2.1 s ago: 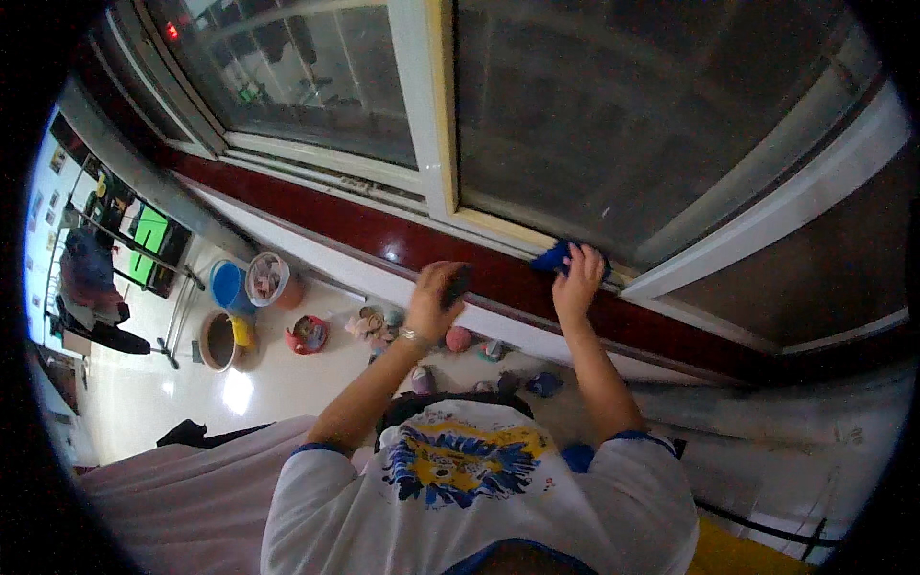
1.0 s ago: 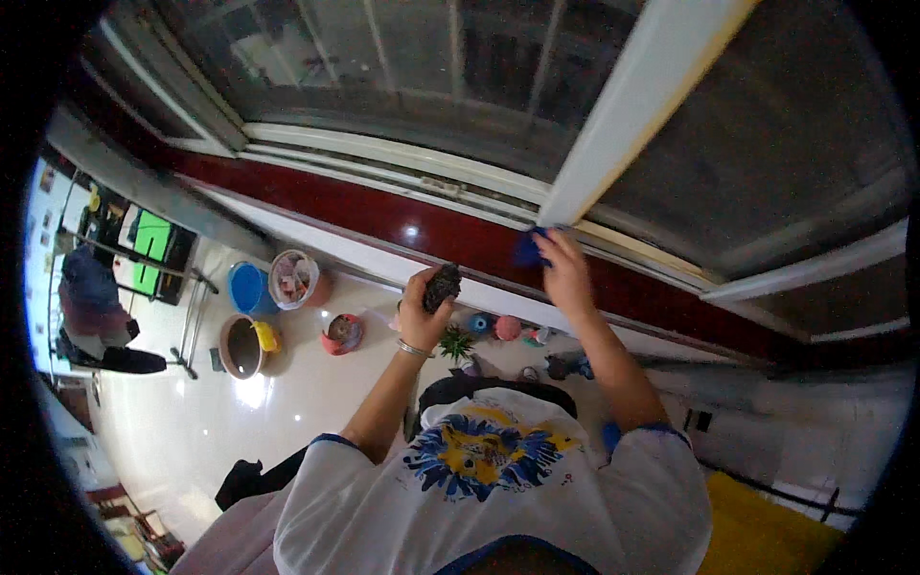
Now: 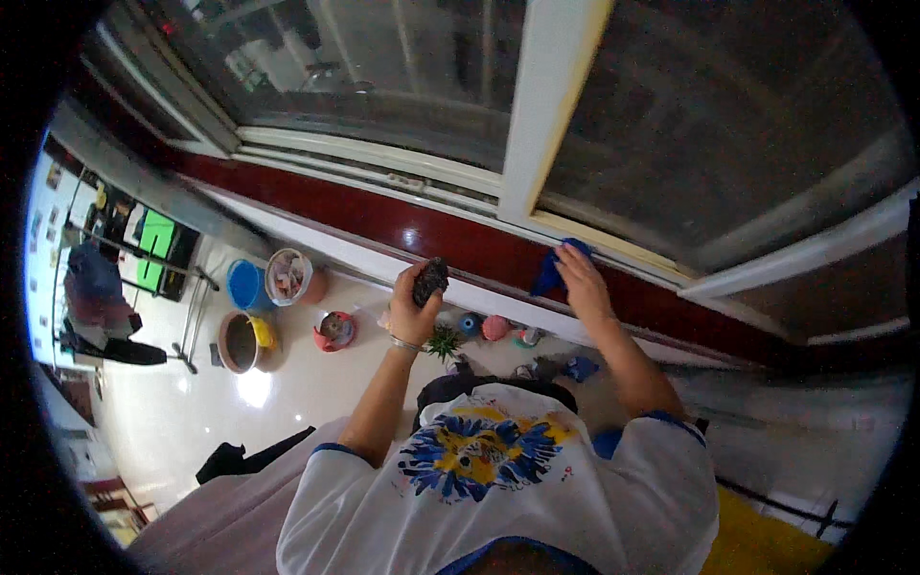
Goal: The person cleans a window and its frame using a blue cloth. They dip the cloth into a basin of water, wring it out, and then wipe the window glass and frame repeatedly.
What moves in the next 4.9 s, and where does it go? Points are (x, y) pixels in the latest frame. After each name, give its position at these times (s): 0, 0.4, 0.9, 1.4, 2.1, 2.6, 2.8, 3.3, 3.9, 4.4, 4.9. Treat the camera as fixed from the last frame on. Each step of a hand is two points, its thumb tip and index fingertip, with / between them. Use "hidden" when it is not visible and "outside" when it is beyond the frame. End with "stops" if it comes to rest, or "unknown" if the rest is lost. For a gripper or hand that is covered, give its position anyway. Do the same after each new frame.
blue cloth: (555, 267) (503, 266) (653, 318) (610, 315) (553, 282) (685, 313) (687, 309) (624, 260) (639, 151) outside hidden
steel wool scrubber: (430, 282) (447, 269) (509, 273) (536, 285) (543, 268) (563, 281) stops
left hand: (437, 295)/(425, 266) (452, 281)/(442, 254) (508, 285)/(508, 256) (534, 295)/(535, 267) (542, 280)/(543, 251) (573, 292)/(578, 251) (628, 313)/(629, 277) (618, 245)/(617, 252) (514, 222)/(511, 201) (505, 177)/(494, 144) (515, 155)/(505, 117)
right hand: (564, 272)/(559, 259) (515, 278)/(504, 263) (661, 319)/(648, 304) (620, 332)/(609, 318) (569, 291)/(557, 275) (689, 318)/(695, 300) (703, 305)/(692, 285) (612, 288)/(640, 255) (608, 67)/(595, 42) outside unknown

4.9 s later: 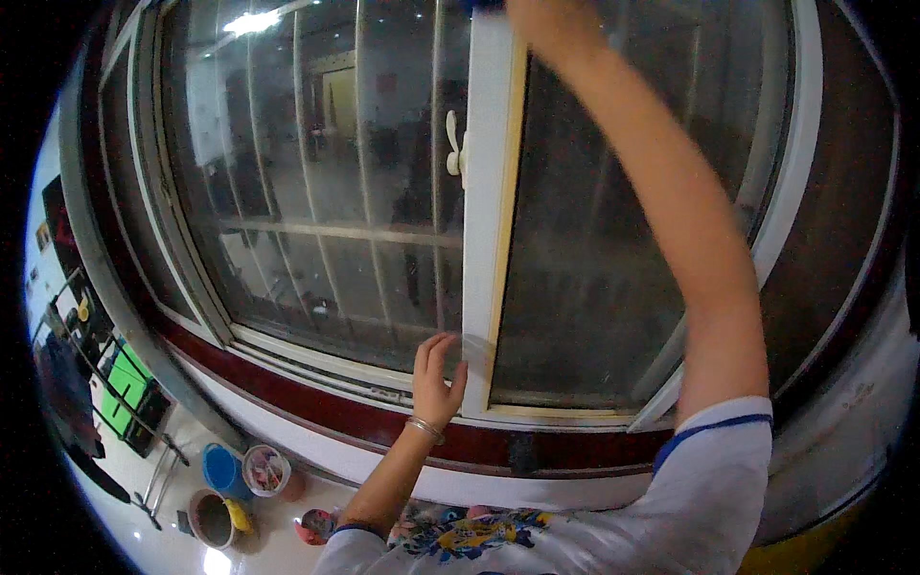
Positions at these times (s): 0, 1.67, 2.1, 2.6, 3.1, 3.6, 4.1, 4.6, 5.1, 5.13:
blue cloth: (483, 6) (530, 58) (521, 58) (527, 41) (524, 29) (522, 45) (589, 222) (616, 350) (612, 374) (610, 374)
steel wool scrubber: (523, 454) (523, 454) (523, 454) (523, 454) (523, 454) (523, 454) (523, 454) (537, 433) (530, 31) (529, 32)
left hand: (476, 362)/(467, 337) (444, 383)/(437, 365) (450, 390)/(443, 370) (453, 391)/(446, 372) (454, 393)/(447, 374) (455, 395)/(448, 375) (507, 451)/(502, 428) (541, 441)/(542, 412) (511, 39)/(514, 24) (512, 33)/(514, 22)
right hand: outside (561, 48)/(550, 30) (555, 51)/(543, 33) (554, 45)/(541, 26) (553, 40)/(537, 21) (553, 37)/(545, 23) (572, 191)/(561, 170) (633, 357)/(626, 337) (624, 384)/(620, 362) (622, 385)/(618, 364)

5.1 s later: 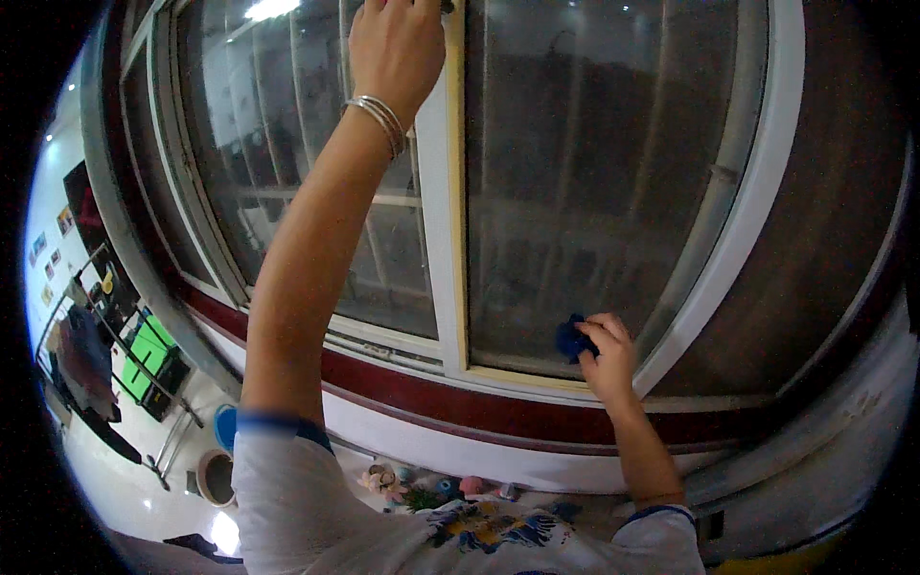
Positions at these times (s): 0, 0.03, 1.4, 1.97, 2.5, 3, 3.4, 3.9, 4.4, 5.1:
blue cloth: (574, 339) (572, 340) (536, 354) (536, 271) (496, 148) (448, 23) (441, 3) outside (474, 310) hidden
steel wool scrubber: (447, 6) (449, 7) outside (422, 91) (390, 347) (384, 334) (379, 314) (379, 328) (458, 419) hidden
left hand: (436, 15)/(439, 2) (438, 10)/(439, 0) outside (414, 101)/(418, 90) (415, 354)/(406, 335) (412, 342)/(403, 323) (409, 328)/(399, 308) (408, 339)/(400, 320) (460, 427)/(466, 410) (491, 399)/(474, 374)
right hand: (587, 352)/(582, 327) (585, 353)/(580, 329) (549, 363)/(546, 344) (550, 288)/(544, 259) outside (480, 25)/(452, 4) unknown

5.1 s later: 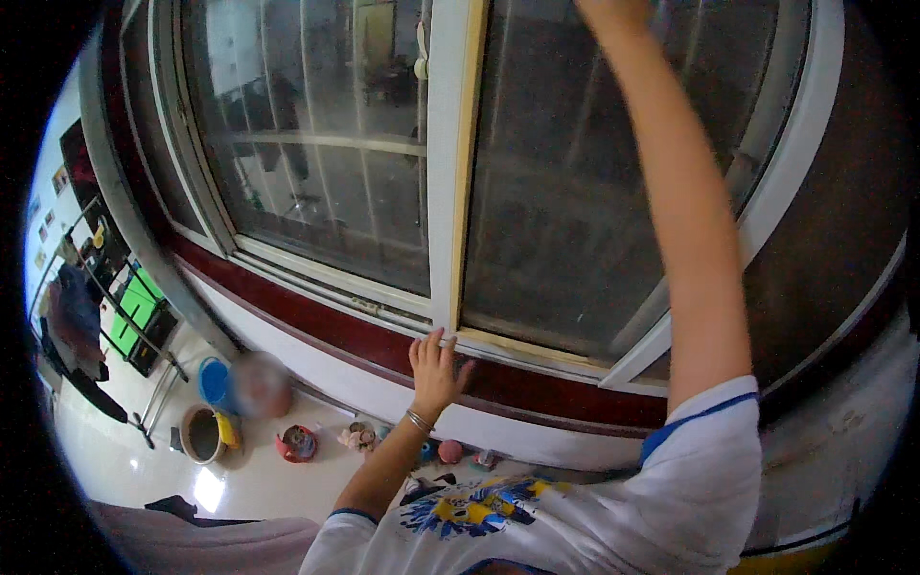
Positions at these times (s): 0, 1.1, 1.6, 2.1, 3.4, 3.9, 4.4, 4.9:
blue cloth: hidden (506, 231) (446, 231) outside outside outside (453, 78) (447, 257)
left hand: (472, 364)/(456, 337) (433, 207)/(400, 151) (375, 199)/(342, 150) (381, 204)/(347, 157) (377, 209)/(341, 172) (381, 209)/(345, 169) (400, 211)/(363, 168) (390, 201)/(348, 161)
right hand: outside (507, 253)/(495, 236) (451, 261)/(439, 244) outside outside outside outside (457, 267)/(443, 252)

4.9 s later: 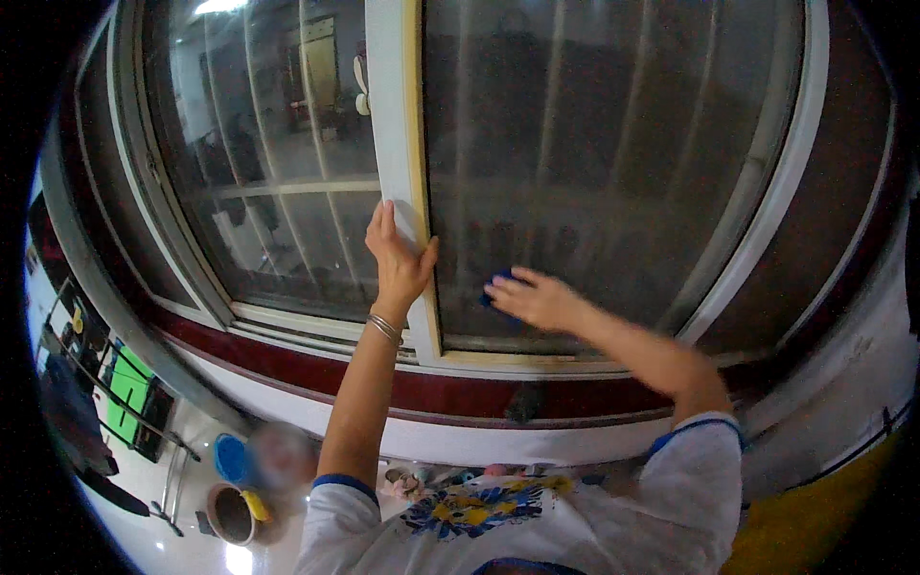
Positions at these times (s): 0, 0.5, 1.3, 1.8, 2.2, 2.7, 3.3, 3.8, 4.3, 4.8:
blue cloth: (497, 292) (416, 167) (487, 107) (575, 178) (441, 302) (583, 341) (443, 337) (617, 330) (607, 266) (580, 160)
left hand: (427, 244)/(384, 207) (388, 316)/(337, 288) (445, 358)/(408, 334) (467, 371)/(434, 348) (472, 393)/(440, 372) (438, 404)/(409, 386) (434, 404)/(409, 386) (468, 340)/(440, 317) (430, 279)/(394, 258) (413, 256)/(375, 236)
right hand: (510, 299)/(493, 288) (424, 191)/(415, 162) (510, 137)/(491, 110) (592, 205)/(573, 186) (458, 330)/(440, 313) (594, 356)/(577, 347) (468, 359)/(448, 350) (630, 342)/(613, 334) outside (598, 158)/(571, 143)

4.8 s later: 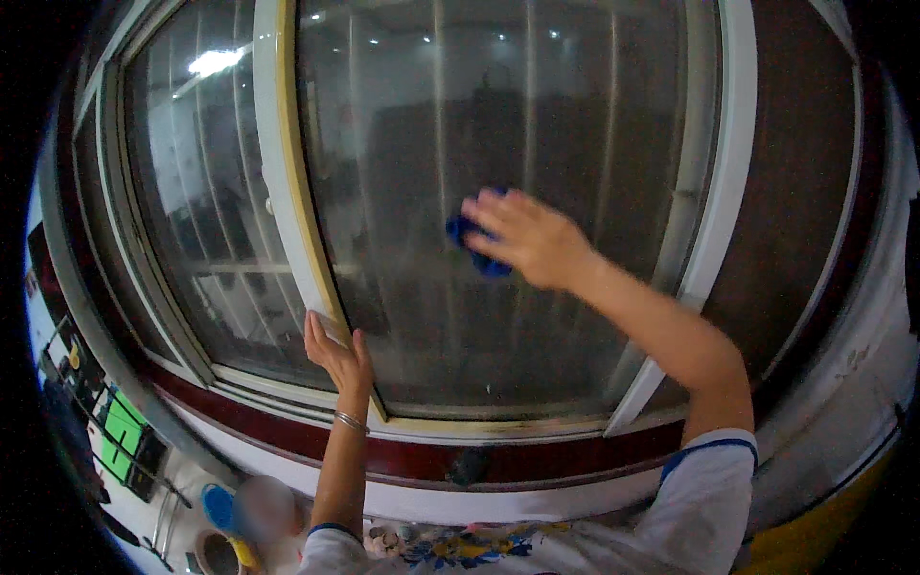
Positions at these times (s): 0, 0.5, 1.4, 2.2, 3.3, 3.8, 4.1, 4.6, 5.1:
blue cloth: (479, 237) hidden hidden hidden (600, 377) (564, 347) (539, 326) (560, 348) (578, 366)
left hand: (348, 333)/(308, 316) (343, 338)/(318, 318) (357, 339)/(339, 324) (328, 336)/(313, 319) (327, 323)/(308, 305) (329, 324)/(312, 306) (335, 332)/(308, 311) (405, 427)/(381, 405) (459, 475)/(447, 448)
right hand: (499, 232)/(468, 222) outside outside outside (581, 371)/(617, 356) (633, 67)/(651, 29) (536, 354)/(520, 331) (592, 59)/(586, 22) (556, 388)/(573, 360)

